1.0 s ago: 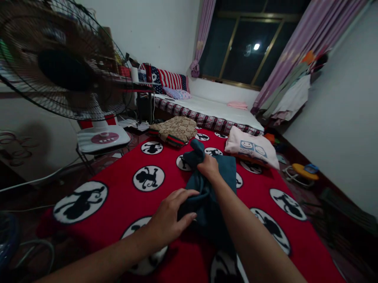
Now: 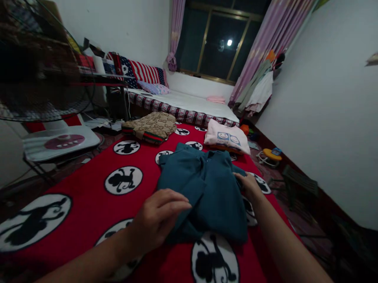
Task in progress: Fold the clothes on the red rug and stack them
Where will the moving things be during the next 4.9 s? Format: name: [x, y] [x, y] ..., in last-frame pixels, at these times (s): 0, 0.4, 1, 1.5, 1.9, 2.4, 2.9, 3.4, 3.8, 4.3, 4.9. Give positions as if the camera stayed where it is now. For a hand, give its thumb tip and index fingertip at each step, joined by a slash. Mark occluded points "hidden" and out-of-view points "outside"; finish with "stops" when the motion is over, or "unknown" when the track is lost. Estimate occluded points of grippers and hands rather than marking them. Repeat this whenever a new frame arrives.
teal blazer: [195, 175] [202, 193] [206, 176] [205, 184] [205, 183] [207, 181] [210, 184] [207, 183] stops
left hand: [177, 209]/[192, 207] [173, 161]/[174, 150] [187, 133]/[187, 133] [194, 166]/[193, 152] [197, 187]/[196, 171] [178, 164]/[178, 160] [187, 176]/[191, 174] [169, 158]/[157, 150] [178, 146]/[179, 137] [193, 150]/[194, 155] [172, 187]/[172, 169]

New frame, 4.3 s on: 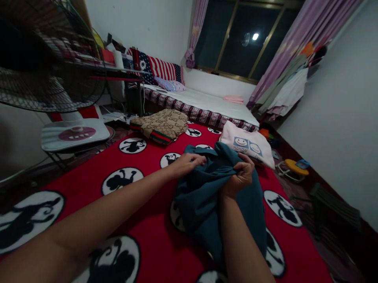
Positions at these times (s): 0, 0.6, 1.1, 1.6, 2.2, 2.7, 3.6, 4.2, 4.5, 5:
teal blazer: [219, 200] [216, 200] [213, 209] [214, 204] [215, 202] [212, 203] [211, 200] [212, 204] [212, 201] [209, 203]
left hand: [203, 159]/[205, 164] [174, 202]/[177, 179] [196, 181]/[201, 167] [197, 179]/[198, 169] [193, 178]/[196, 161] [203, 186]/[203, 171] [195, 193]/[209, 200] [205, 188]/[206, 176] [204, 206]/[204, 186] [221, 225]/[204, 219]
right hand: [234, 166]/[236, 169] [195, 189]/[193, 179] [224, 194]/[226, 181] [211, 245]/[204, 211] [200, 210]/[195, 200] [216, 155]/[209, 151] [209, 262]/[212, 254] [204, 262]/[199, 241] [211, 259]/[205, 243] [236, 173]/[237, 181]

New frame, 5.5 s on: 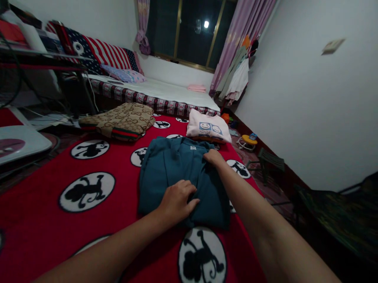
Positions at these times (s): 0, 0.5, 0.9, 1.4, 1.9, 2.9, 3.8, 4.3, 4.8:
left hand: [197, 199]/[195, 197] [198, 197]/[206, 190] [206, 224]/[205, 224] [189, 190]/[204, 187] [187, 190]/[196, 191] [184, 203]/[187, 209] [175, 185]/[182, 183] [163, 149]/[153, 142] [171, 142]/[167, 140]

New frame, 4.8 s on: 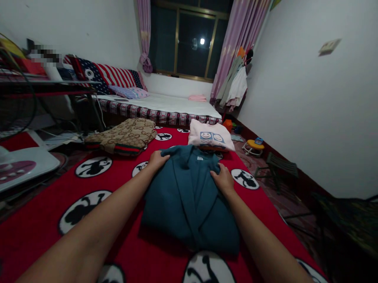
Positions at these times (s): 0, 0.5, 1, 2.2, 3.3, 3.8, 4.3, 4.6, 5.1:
teal blazer: [191, 197] [191, 195] [192, 196] [191, 201] [207, 210] [243, 131] [210, 131] [214, 123] [212, 133]
left hand: [172, 154]/[168, 153] [161, 167]/[154, 159] [154, 215]/[148, 188] [164, 174]/[159, 169] [202, 179]/[208, 177] [183, 182]/[187, 183] stops
right hand: [214, 169]/[219, 161] [210, 178]/[211, 170] [225, 208]/[227, 193] [221, 184]/[230, 175] [218, 182]/[219, 177] [249, 110]/[253, 108] [211, 122]/[214, 119] [216, 111]/[220, 109] [224, 122]/[227, 120]

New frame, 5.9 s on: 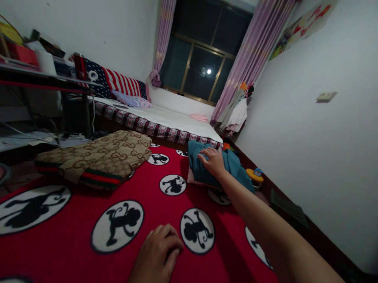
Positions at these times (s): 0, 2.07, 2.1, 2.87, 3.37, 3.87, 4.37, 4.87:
brown patterned jacket with red-green stripe: [99, 159] [114, 157] [114, 158] outside outside outside outside outside
left hand: [175, 248]/[183, 254] [110, 151]/[100, 152] [109, 149]/[101, 151] outside [77, 195]/[85, 164] [21, 252]/[45, 212] [116, 267]/[133, 215] unknown
right hand: [198, 158]/[199, 155] [177, 223]/[173, 222] [177, 222]/[173, 221] [157, 236]/[153, 213] outside/[115, 239] outside outside/[159, 264] outside

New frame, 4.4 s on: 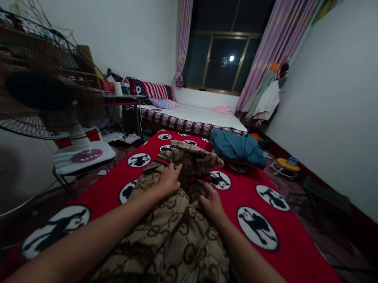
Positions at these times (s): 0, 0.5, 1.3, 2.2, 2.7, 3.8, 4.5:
brown patterned jacket with red-green stripe: [174, 216] [169, 213] [177, 217] [177, 214] [186, 202] [183, 200] [182, 187]
right hand: [202, 195]/[198, 178] [248, 210]/[242, 208] unknown

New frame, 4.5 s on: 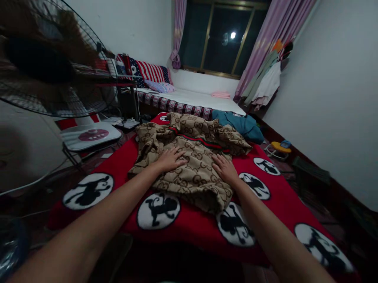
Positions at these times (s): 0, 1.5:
brown patterned jacket with red-green stripe: [189, 161] [184, 184]
left hand: [185, 164]/[186, 153] [193, 159]/[194, 154]
right hand: [212, 166]/[211, 158] [246, 168]/[241, 164]

